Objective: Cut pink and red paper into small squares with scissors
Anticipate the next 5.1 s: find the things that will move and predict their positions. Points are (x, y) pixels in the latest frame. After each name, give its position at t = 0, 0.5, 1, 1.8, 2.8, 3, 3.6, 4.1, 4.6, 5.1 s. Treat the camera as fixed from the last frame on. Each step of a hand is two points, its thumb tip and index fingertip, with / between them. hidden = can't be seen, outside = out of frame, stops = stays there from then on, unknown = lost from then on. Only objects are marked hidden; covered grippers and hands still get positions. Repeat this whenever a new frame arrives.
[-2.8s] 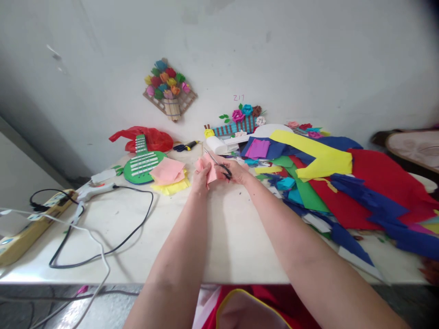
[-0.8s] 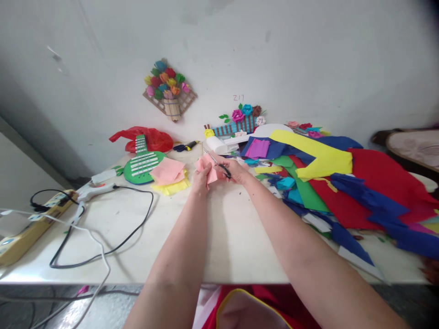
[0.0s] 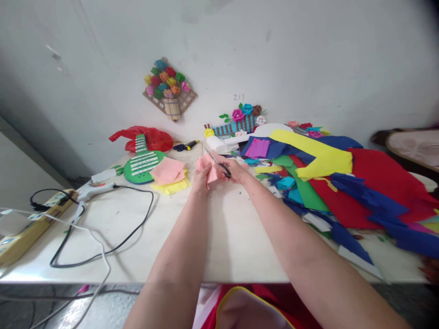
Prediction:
black-handled scissors: (218, 164) (219, 164) (219, 164) (223, 160) (222, 172) (222, 172) (223, 178) stops
left hand: (212, 163)/(210, 164) (213, 164)/(211, 164) (213, 163)/(211, 163) (211, 162)/(210, 162) (208, 161)/(206, 163) (207, 161)/(206, 164) (204, 161)/(201, 162) (204, 160)/(202, 163) stops
right hand: (213, 167)/(218, 171) (213, 167)/(220, 171) (212, 166)/(216, 167) (217, 161)/(221, 163) (218, 176)/(228, 174) (218, 176)/(228, 174) (216, 170)/(221, 175) (209, 174)/(214, 176) (221, 165)/(222, 166) (224, 161)/(225, 162)

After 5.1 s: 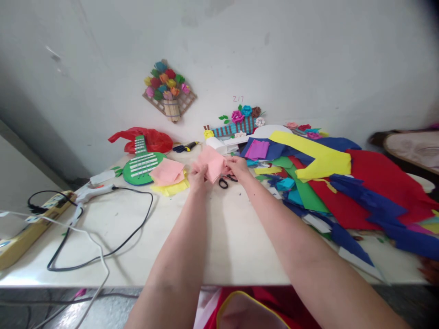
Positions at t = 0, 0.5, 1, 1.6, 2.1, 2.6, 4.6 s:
cut pink paper piece: hidden hidden hidden hidden (194, 158) (183, 154) (167, 168)
left hand: (208, 164)/(205, 166) (207, 164)/(204, 170) (205, 163)/(203, 164) (202, 162)/(203, 166) (197, 164)/(199, 166) (177, 159)/(179, 164) (171, 175)/(172, 171)
right hand: (224, 162)/(225, 163) (224, 160)/(224, 162) (215, 177)/(214, 173) (217, 167)/(219, 169) (222, 167)/(221, 168) (222, 166)/(220, 167) (219, 170)/(217, 171)

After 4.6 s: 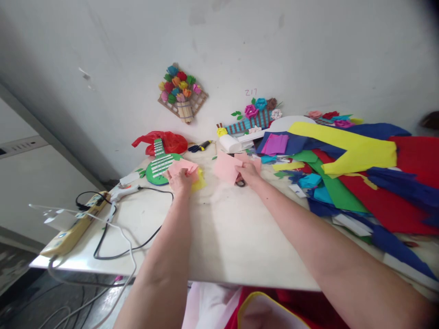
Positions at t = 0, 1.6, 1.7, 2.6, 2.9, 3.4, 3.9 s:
folded pink paper: (228, 167) (228, 163) (229, 161) (225, 161) (224, 160) (217, 167) (216, 167)
left hand: (188, 174)/(188, 171) (182, 165)/(183, 161) (196, 165)/(199, 162) (225, 163)/(224, 168) (223, 163)/(222, 166) (220, 163)/(217, 165) (218, 163)/(214, 163)
right hand: (234, 168)/(233, 169) (235, 165)/(234, 165) (237, 163)/(235, 164) (231, 159)/(232, 164) (240, 161)/(241, 165) (237, 177)/(236, 172) (238, 178)/(233, 171)

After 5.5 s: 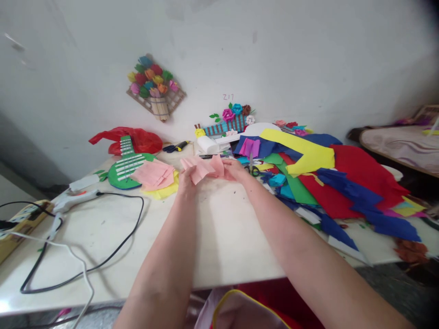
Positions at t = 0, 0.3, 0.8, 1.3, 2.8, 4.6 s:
folded pink paper: (200, 168) (198, 169) (202, 169) (218, 155) hidden (235, 152)
long pink paper strip: (224, 168) (224, 168) (224, 168) (224, 168) (224, 168) (213, 168)
left hand: (196, 167)/(194, 163) (199, 165)/(195, 162) (202, 165)/(198, 161) (207, 164)/(204, 167) (217, 182)/(221, 175) (193, 169)/(194, 170)
right hand: (221, 166)/(216, 162) (220, 168)/(215, 166) (216, 158)/(213, 161) (224, 154)/(225, 156) unknown

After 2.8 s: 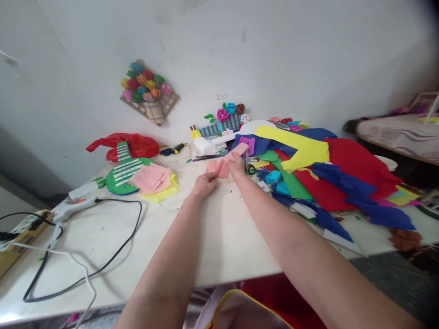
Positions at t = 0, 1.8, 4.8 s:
long pink paper strip: (219, 168) (208, 168) hidden
left hand: (214, 182)/(218, 175) (190, 170)/(191, 171) unknown

